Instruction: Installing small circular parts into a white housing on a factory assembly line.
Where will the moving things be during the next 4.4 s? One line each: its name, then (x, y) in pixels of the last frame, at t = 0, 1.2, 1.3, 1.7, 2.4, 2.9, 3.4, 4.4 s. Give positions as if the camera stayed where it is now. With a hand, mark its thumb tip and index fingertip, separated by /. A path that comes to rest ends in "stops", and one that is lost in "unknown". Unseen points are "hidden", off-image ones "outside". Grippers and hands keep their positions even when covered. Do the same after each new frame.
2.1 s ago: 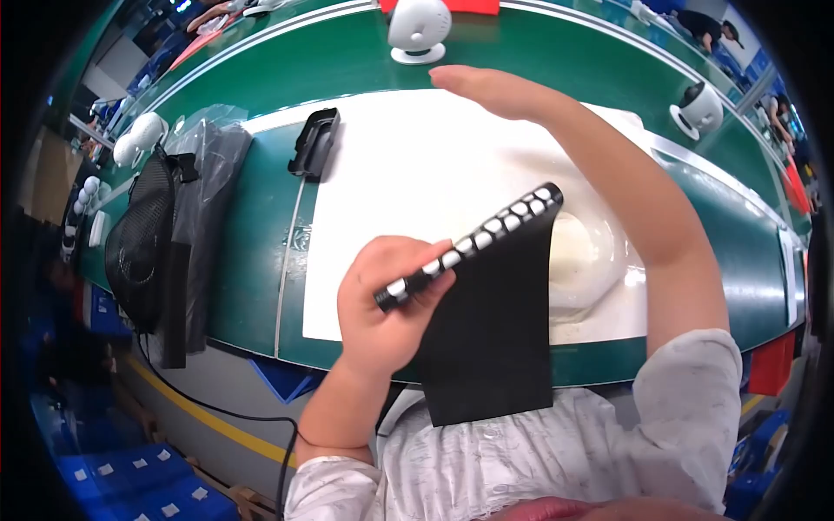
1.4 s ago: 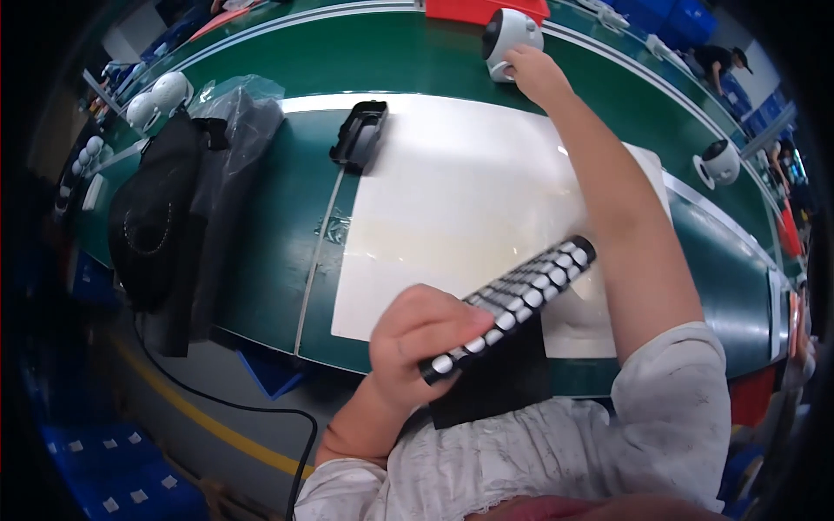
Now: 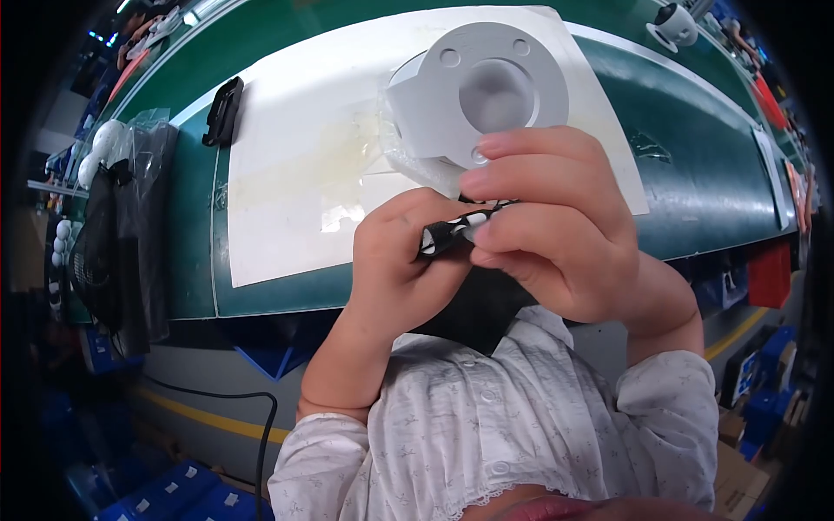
black sheet of adhesive pads: (472, 267) (520, 241) (520, 240) (527, 224) (531, 214) (538, 216) (538, 211) (536, 218)
small round black pad: hidden (518, 4) (514, 2) outside outside (497, 10) (570, 103) (565, 119)
small round black pad: hidden hidden hidden outside outside (506, 29) (574, 73) (560, 92)
left hand: (473, 243)/(479, 215) (496, 229)/(480, 205) (497, 229)/(480, 204) (500, 217)/(476, 190) (507, 210)/(484, 182) (512, 207)/(493, 183) (513, 202)/(498, 187) (508, 202)/(490, 194)
right hand: (493, 242)/(494, 230) (562, 50)/outside (556, 50)/outside (569, 54)/outside (552, 38)/outside (574, 71)/(516, 16) (583, 106)/(578, 60) (601, 159)/(573, 100)

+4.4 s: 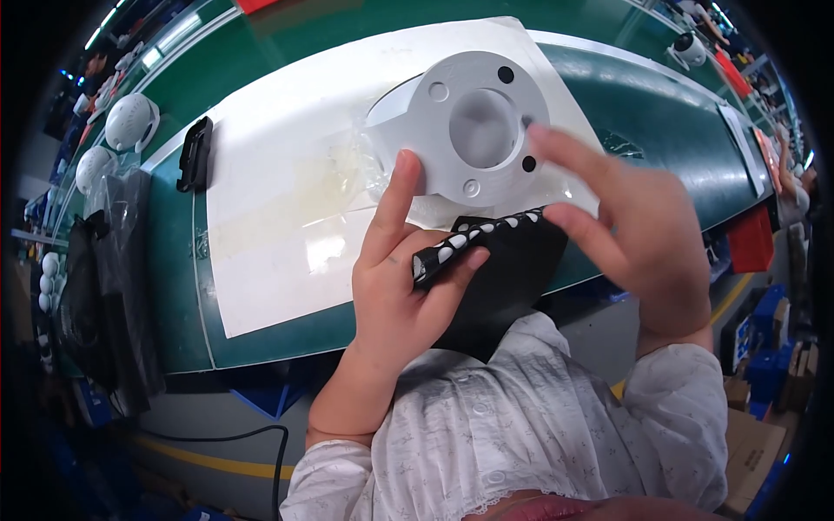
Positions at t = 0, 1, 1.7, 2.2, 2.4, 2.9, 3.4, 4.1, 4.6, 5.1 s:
black sheet of adhesive pads: (498, 271) (492, 267) (488, 282) (492, 260) (505, 248) (391, 225) (338, 222) (342, 208) (403, 228) (452, 186)
white desk fan: (460, 128) (460, 128) (460, 128) (460, 128) (463, 115) (324, 2) outside outside stops
white desk fan: (130, 122) (130, 122) (130, 122) (130, 122) (130, 122) (130, 122) (130, 122) (182, 26) (377, 39) (438, 61)
small round black pad: (528, 122) (445, 83) (445, 83) (445, 83) (445, 83) hidden hidden hidden hidden hidden
small round black pad: hidden hidden (480, 195) (479, 179) (479, 167) hidden hidden hidden hidden hidden
left hand: (469, 254)/(450, 248) (473, 248)/(453, 239) (475, 262)/(449, 255) (482, 243)/(454, 239) (483, 237)/(453, 230) (361, 244)/(341, 237) (322, 254)/(303, 242) (326, 234)/(314, 224) (388, 254)/(359, 247) (440, 199)/(405, 168)
right hand: (567, 212)/(540, 151) (487, 156)/(475, 103) (505, 200)/(507, 190) (514, 214)/(508, 168) (499, 89)/(485, 38) (329, 4)/outside (353, 6)/(355, 0) (235, 23)/(238, 9) outside/(455, 5) (493, 179)/(505, 129)

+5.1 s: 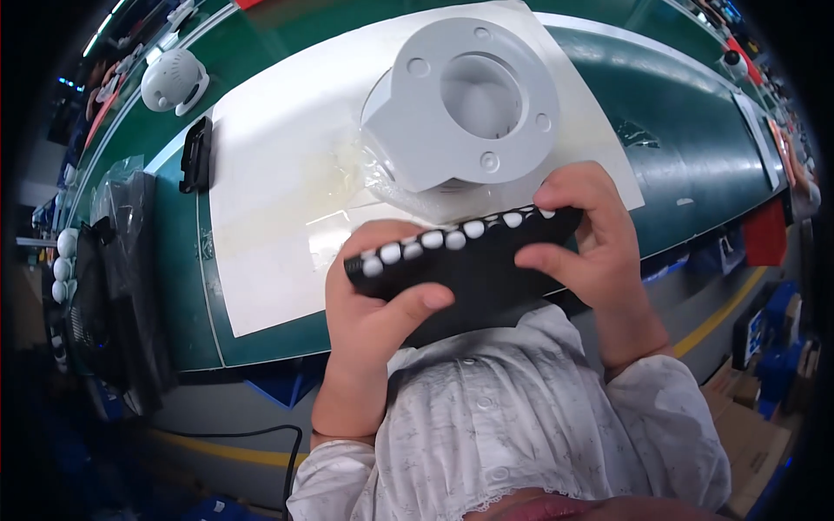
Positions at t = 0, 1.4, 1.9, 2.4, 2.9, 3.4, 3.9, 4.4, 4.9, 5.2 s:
black sheet of adhesive pads: (469, 271) (484, 270) (493, 259) (491, 272) (486, 272) (491, 280) (489, 282) (488, 282) (496, 271) (489, 279)
small round black pad: hidden (517, 45) (485, 41) hidden hidden hidden (493, 36) stops
small round black pad: hidden (532, 7) (464, 6) (430, 25) (421, 77) (426, 71) stops
small round black pad: hidden hidden hidden hidden outside (498, 170) stops
left hand: (452, 289)/(415, 247) (441, 264)/(417, 250) (451, 252)/(436, 238) (448, 254)/(436, 243) (449, 256)/(440, 242) (458, 256)/(440, 244) (460, 254)/(433, 256) (463, 255)/(435, 257) (461, 253)/(434, 265) (461, 254)/(434, 265)
right hand: (520, 258)/(537, 200) (545, 51)/outside (519, 41)/outside (465, 5)/outside (462, 97)/outside (517, 166)/(518, 160) (524, 184)/(518, 155) (528, 234)/(530, 220) (565, 136)/(561, 119) (579, 170)/(572, 139)

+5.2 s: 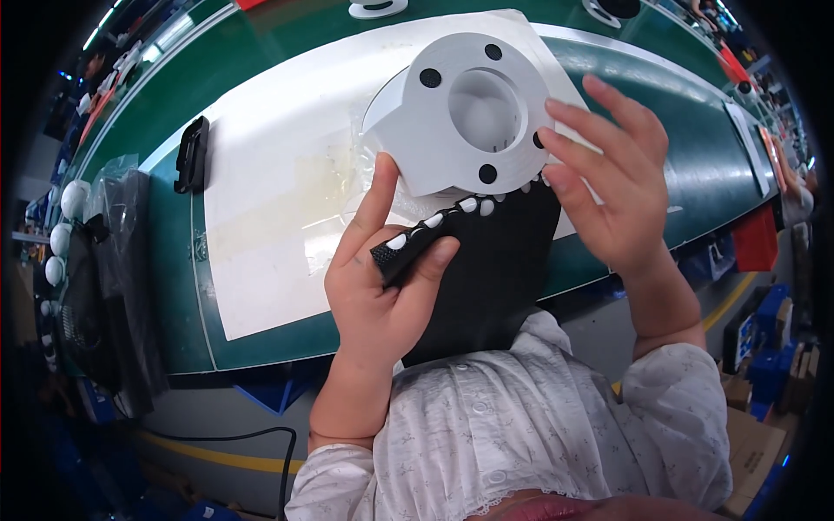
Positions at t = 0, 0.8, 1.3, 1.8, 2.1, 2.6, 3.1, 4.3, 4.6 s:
black sheet of adhesive pads: (476, 267) (481, 262) (485, 264) (483, 259) (482, 261) (466, 280) (465, 291) (473, 290) (478, 290)
white desk fan: (456, 115) outside outside outside stops
white desk fan: (377, 5) (377, 5) (377, 5) outside (425, 54) (461, 125) stops
small round black pad: hidden hidden hidden hidden hidden hidden hidden (525, 46) (499, 57)
left hand: (450, 243)/(424, 255) (447, 288)/(415, 275) (447, 305)/(433, 280) (452, 289)/(424, 279) (444, 282)/(417, 285) (437, 280)/(408, 251) (435, 282)/(415, 287) (439, 289)/(420, 277) (448, 291)/(430, 280)
right hand: (560, 168)/(554, 140) outside (491, 8)/(505, 14) outside (516, 19)/(494, 22) (526, 260)/(546, 213) (532, 241)/(536, 216) (550, 65)/outside (518, 43)/outside

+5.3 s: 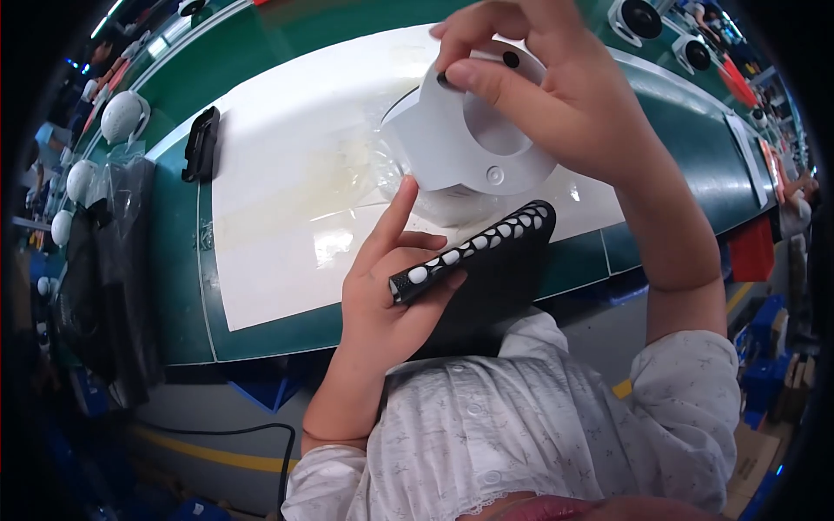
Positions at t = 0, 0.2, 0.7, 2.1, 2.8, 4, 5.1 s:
black sheet of adhesive pads: (485, 276) (483, 273) (477, 277) (464, 280) (472, 263) (466, 256) (418, 253)
white desk fan: (469, 124) (469, 124) (469, 124) (469, 124) (469, 124) outside outside
small round black pad: hidden hidden (401, 29) (490, 180) (490, 180) hidden hidden
left hand: (454, 278)/(438, 263) (456, 279)/(440, 265) (448, 278)/(435, 262) (444, 262)/(421, 272) (441, 254)/(423, 255) (437, 289)/(425, 268) (369, 248)/(358, 234)
right hand: (479, 76)/outside (470, 65)/outside (493, 116)/(434, 53) (498, 230)/(500, 221) (565, 187)/(549, 144) (441, 28)/(448, 26) (447, 236)/(395, 182)

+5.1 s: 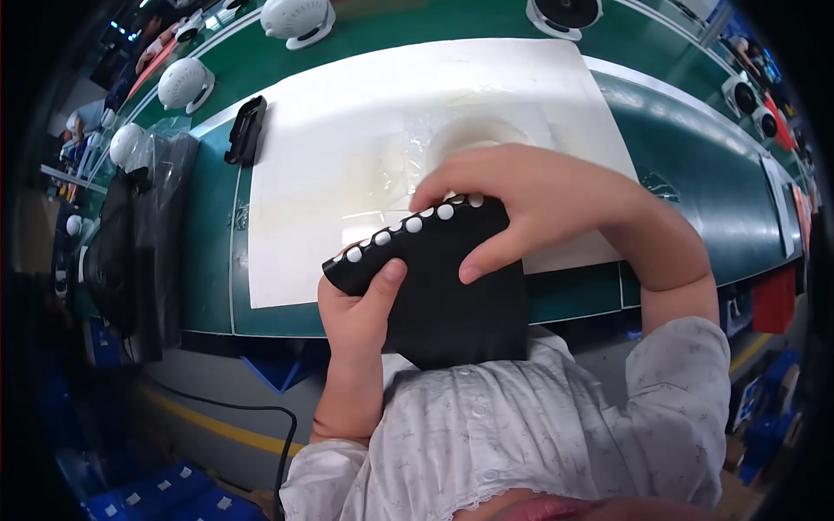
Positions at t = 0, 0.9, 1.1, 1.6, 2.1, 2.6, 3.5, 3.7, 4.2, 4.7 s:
black sheet of adhesive pads: (443, 274) (447, 286) (446, 285) (433, 280) (435, 276) (432, 296) (471, 302) (473, 302) (473, 307) (499, 279)
white desk fan: (297, 18) (297, 18) (297, 18) (297, 18) outside (446, 7) (502, 136) stops
small round black pad: hidden hidden hidden hidden hidden hidden (558, 245) (574, 231) (643, 262) hidden
left hand: (397, 260)/(389, 243) (386, 259)/(374, 244) (384, 261)/(372, 249) (390, 272)/(379, 252) (402, 297)/(397, 266) (398, 301)/(385, 280) (430, 297)/(413, 278) (436, 295)/(422, 278) (444, 294)/(429, 281) (463, 272)/(459, 253)
right hand: (472, 264)/(431, 200) (468, 240)/(469, 217) (467, 238)/(468, 217) (406, 86)/(398, 69) (356, 37)/(375, 13) outside (546, 278)/(562, 247) (546, 277)/(562, 249) (523, 290)/(537, 281) (581, 89)/outside

